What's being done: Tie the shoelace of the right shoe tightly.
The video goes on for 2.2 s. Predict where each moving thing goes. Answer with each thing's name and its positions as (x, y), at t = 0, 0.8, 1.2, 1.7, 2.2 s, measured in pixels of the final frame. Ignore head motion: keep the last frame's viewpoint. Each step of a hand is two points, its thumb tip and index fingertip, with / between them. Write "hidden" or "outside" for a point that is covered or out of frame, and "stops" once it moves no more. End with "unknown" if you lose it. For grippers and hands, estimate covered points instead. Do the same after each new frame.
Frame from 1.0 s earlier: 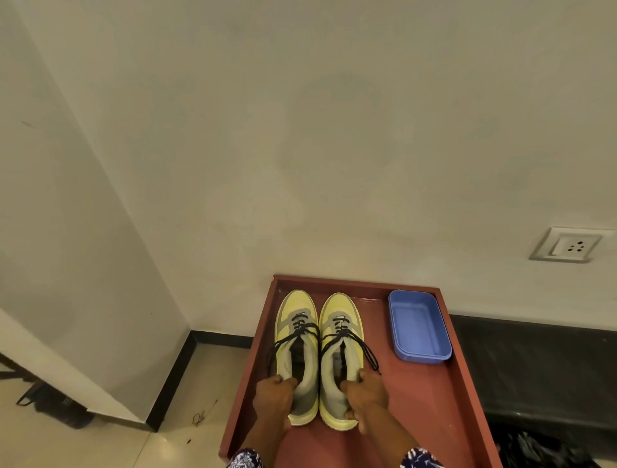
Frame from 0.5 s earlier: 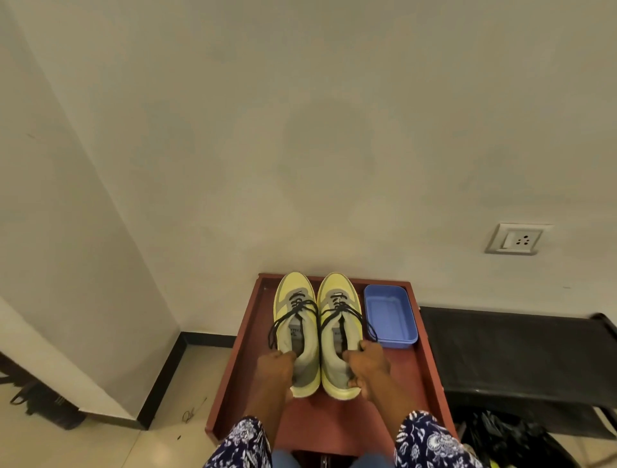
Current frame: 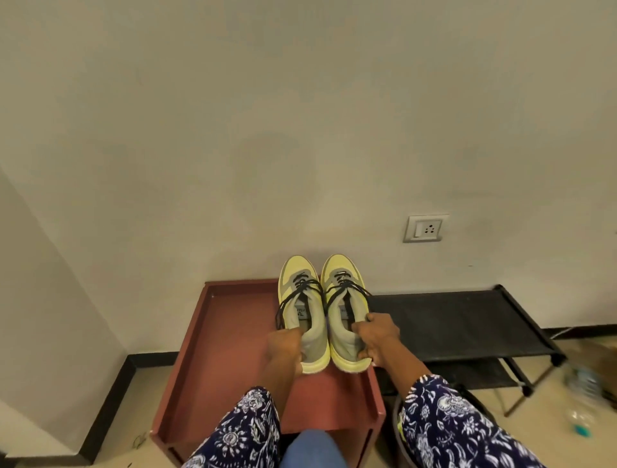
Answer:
yellow and grey sneaker: (303, 313) (387, 319) (392, 322) (393, 320) (389, 324)
yellow and grey sneaker: (346, 312) (433, 325) (434, 326) (428, 323) (421, 326)
left hand: (305, 334)/(305, 333) (391, 337)/(387, 337) (398, 338)/(397, 339) (397, 339)/(400, 339) (395, 349)/(399, 347)
right hand: (348, 327)/(354, 323) (444, 341)/(448, 336) (446, 338)/(455, 332) (440, 334)/(449, 329) (437, 339)/(444, 332)

